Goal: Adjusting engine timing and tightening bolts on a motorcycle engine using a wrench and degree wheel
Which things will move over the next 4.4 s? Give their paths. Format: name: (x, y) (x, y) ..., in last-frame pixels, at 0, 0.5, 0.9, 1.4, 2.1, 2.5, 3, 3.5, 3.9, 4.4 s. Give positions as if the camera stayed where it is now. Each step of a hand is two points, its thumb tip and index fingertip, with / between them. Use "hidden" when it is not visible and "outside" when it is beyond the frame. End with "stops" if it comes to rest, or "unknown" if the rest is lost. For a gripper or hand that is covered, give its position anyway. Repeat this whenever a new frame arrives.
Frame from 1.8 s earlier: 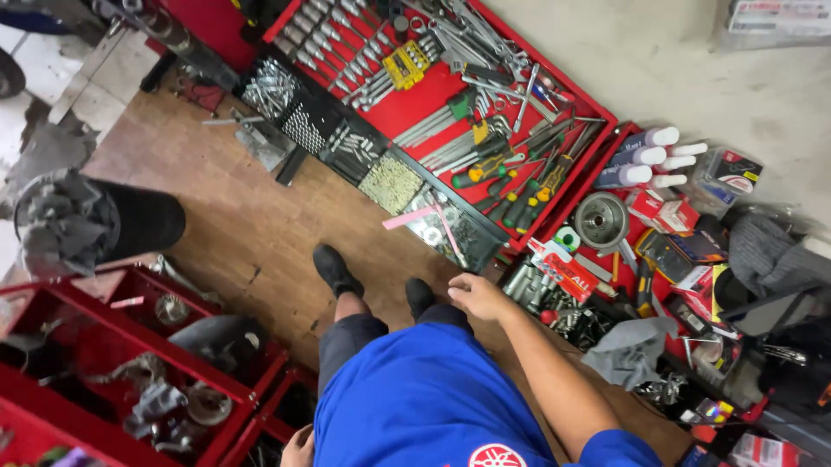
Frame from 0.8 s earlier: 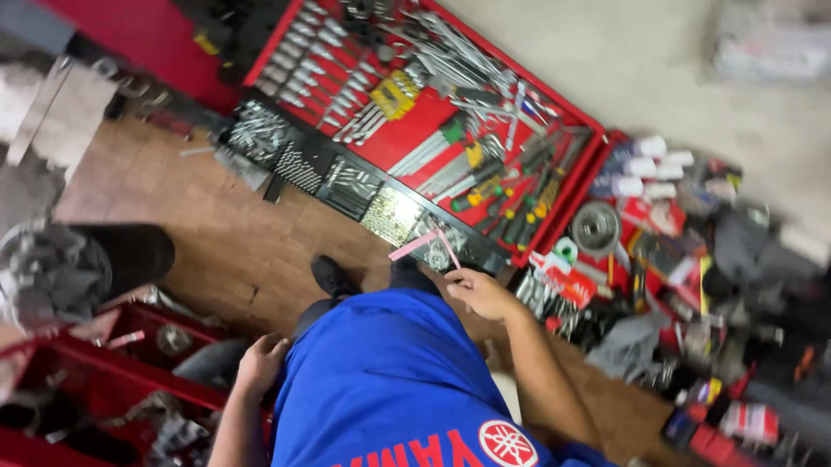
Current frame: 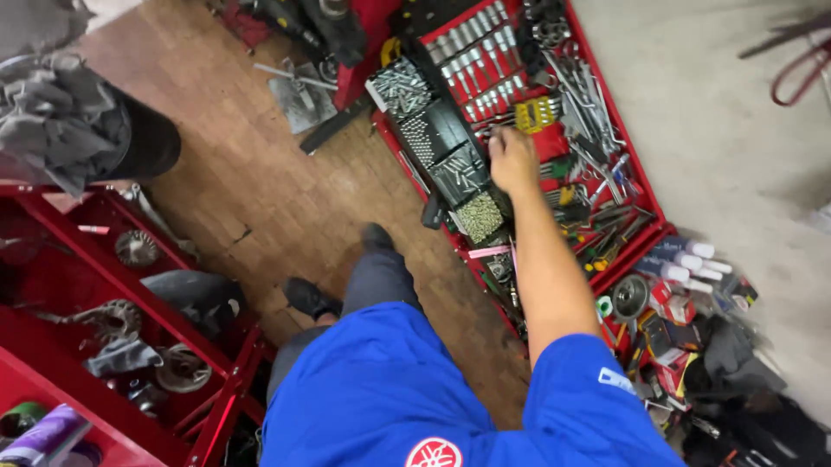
small hex bit socket: hidden (497, 81) (497, 81) (481, 93) (481, 95) (481, 97) (466, 92) (467, 94) (474, 95) (470, 133)
right hand: (491, 135)/(492, 128) (483, 110)/(482, 106) (503, 91)/(495, 85) (475, 100)/(482, 97) (470, 103)/(485, 91) (479, 112)/(481, 88) (450, 105)/(467, 93) (459, 103)/(469, 94) (459, 109)/(484, 80) (465, 120)/(473, 122)

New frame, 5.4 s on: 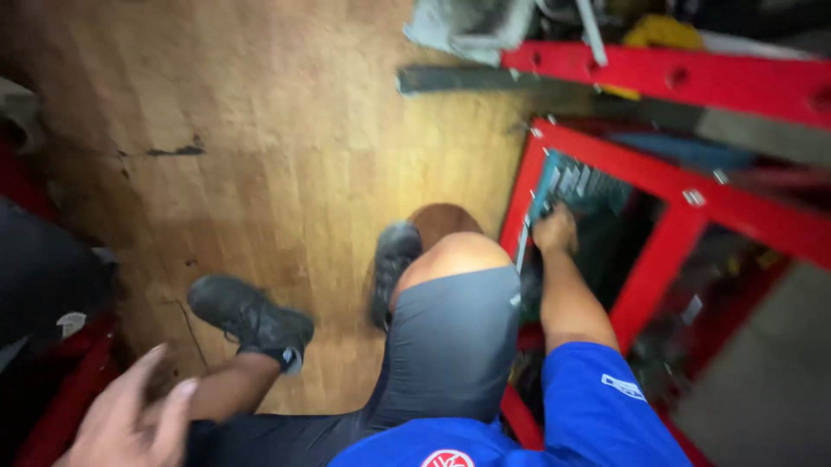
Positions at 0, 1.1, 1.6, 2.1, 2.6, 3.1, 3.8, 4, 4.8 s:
chrome ratchet wrench: (527, 233) hidden hidden hidden outside outside outside outside outside
left hand: (189, 381)/(159, 346) outside outside outside outside outside outside outside outside

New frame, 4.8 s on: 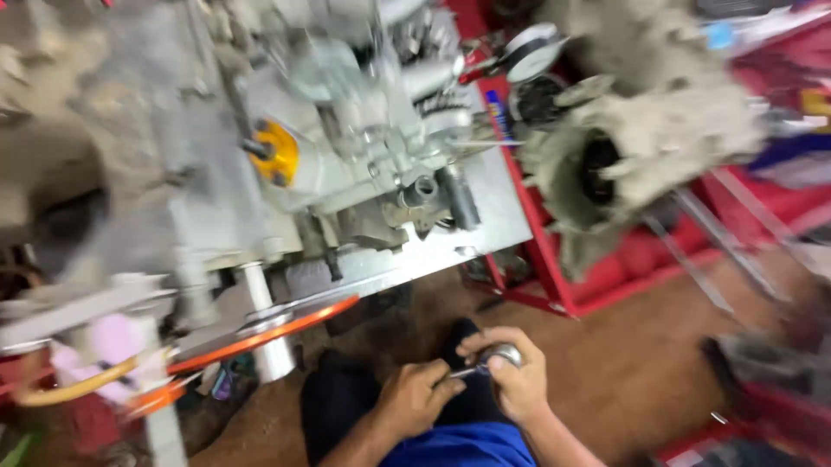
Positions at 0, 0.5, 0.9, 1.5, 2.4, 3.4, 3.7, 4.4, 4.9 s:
chrome ratchet wrench: (473, 368) (468, 333) (465, 277) (446, 287) (416, 281) stops
large combination wrench: (383, 276) (383, 276) (383, 276) (383, 276) (403, 245) (210, 407) (115, 431) (96, 356) (101, 337)
left hand: (461, 380)/(446, 387) (448, 353)/(445, 328) (389, 404)/(383, 378) (360, 382)/(350, 367) (309, 328)/(150, 363) (235, 421)/(211, 404) outside (98, 368)/(55, 379) (100, 354)/(50, 362)
right hand: (490, 361)/(487, 339) (469, 351)/(483, 316) (422, 305)/(410, 288) (401, 305)/(410, 290) (428, 246)/(428, 227) (210, 442)/(193, 416) (352, 392)/(344, 391) (375, 272)/(371, 261) (377, 311)/(338, 283)

